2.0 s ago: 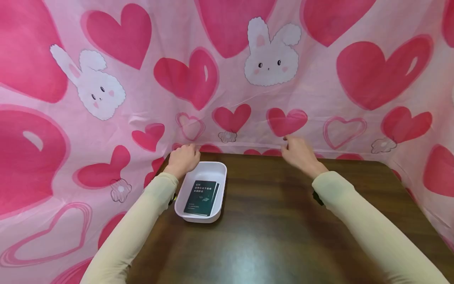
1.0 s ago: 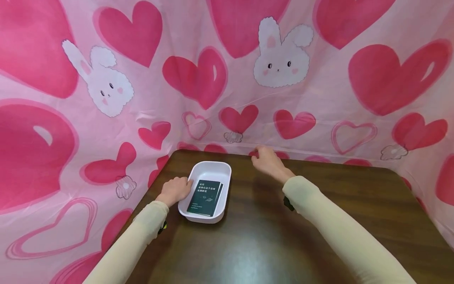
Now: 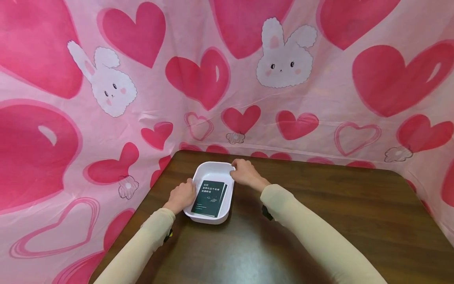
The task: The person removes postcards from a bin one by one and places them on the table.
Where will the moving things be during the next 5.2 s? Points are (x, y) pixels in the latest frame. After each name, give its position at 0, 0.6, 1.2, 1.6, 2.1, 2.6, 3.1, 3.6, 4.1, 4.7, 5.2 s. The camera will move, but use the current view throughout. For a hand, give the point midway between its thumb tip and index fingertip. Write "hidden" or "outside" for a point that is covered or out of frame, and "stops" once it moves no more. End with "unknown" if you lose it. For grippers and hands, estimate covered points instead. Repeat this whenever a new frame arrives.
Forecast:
dark green postcard: (209, 198) (209, 198) (207, 199) (206, 199) (207, 198) (207, 198) (205, 194) (205, 191) (205, 188) (211, 185) (214, 183)
right hand: (231, 170) (218, 188) (211, 197) (210, 198) (211, 198) (211, 197) (214, 189) (212, 192) (210, 190) (217, 183) (221, 180)

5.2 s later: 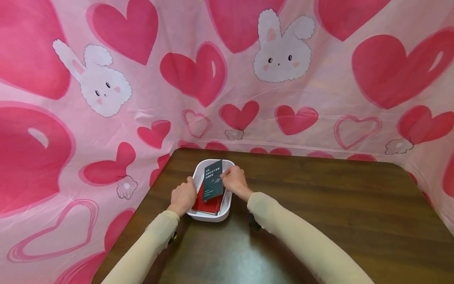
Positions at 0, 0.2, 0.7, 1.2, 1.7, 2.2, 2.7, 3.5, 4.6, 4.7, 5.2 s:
dark green postcard: (213, 181) (215, 180) (224, 176) (235, 172) (247, 170) (252, 174) (251, 176) stops
right hand: (220, 178) (223, 176) (233, 172) (245, 170) (257, 170) (263, 173) (263, 176) (263, 179) stops

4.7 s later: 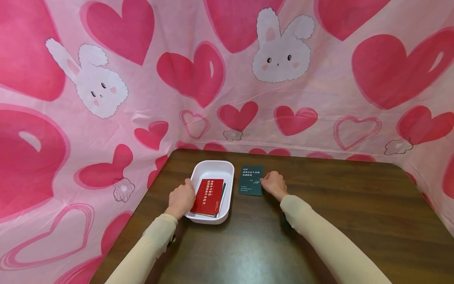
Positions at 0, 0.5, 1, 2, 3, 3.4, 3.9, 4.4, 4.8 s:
right hand: (263, 182) (263, 182) (264, 182) (265, 182) (243, 161) (228, 167) (218, 173) (206, 190) (209, 195)

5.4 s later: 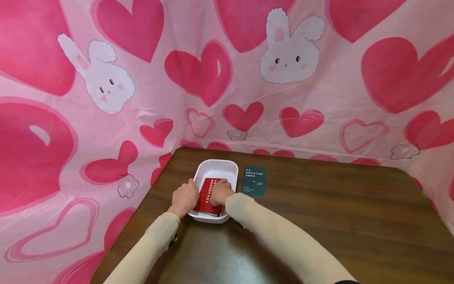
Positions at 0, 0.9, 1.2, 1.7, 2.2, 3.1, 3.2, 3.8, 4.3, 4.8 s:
red postcard with small white text: (211, 196) (211, 196) (209, 196) (207, 195) (208, 193) (210, 187) (211, 186) (219, 181) (230, 177) (238, 176)
right hand: (217, 195) (216, 198) (215, 194) (212, 192) (215, 190) (216, 184) (218, 182) (228, 178) (240, 175) (248, 175)

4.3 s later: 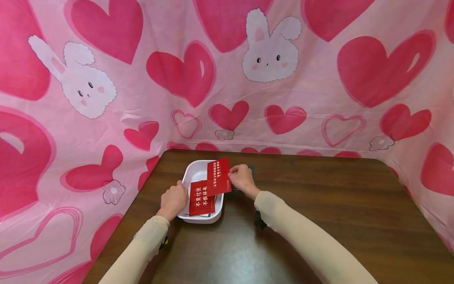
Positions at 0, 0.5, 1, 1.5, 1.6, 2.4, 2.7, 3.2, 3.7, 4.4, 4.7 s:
red postcard with small white text: (219, 177) (226, 174) (238, 173) (249, 174) (250, 175) (259, 179) (260, 179) stops
right hand: (228, 174) (236, 173) (248, 172) (260, 173) (261, 174) (270, 178) (271, 179) (273, 180) (275, 181) stops

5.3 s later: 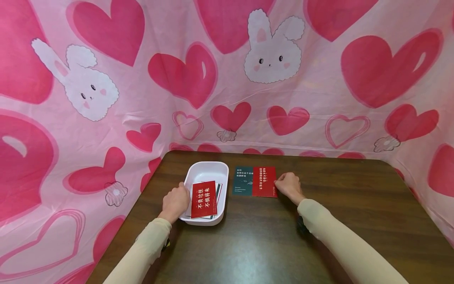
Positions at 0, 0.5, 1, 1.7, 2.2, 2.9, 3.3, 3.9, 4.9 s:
right hand: (279, 184) (278, 184) (278, 184) (278, 185) (276, 175) (262, 153) (244, 152) (215, 165) (203, 190)

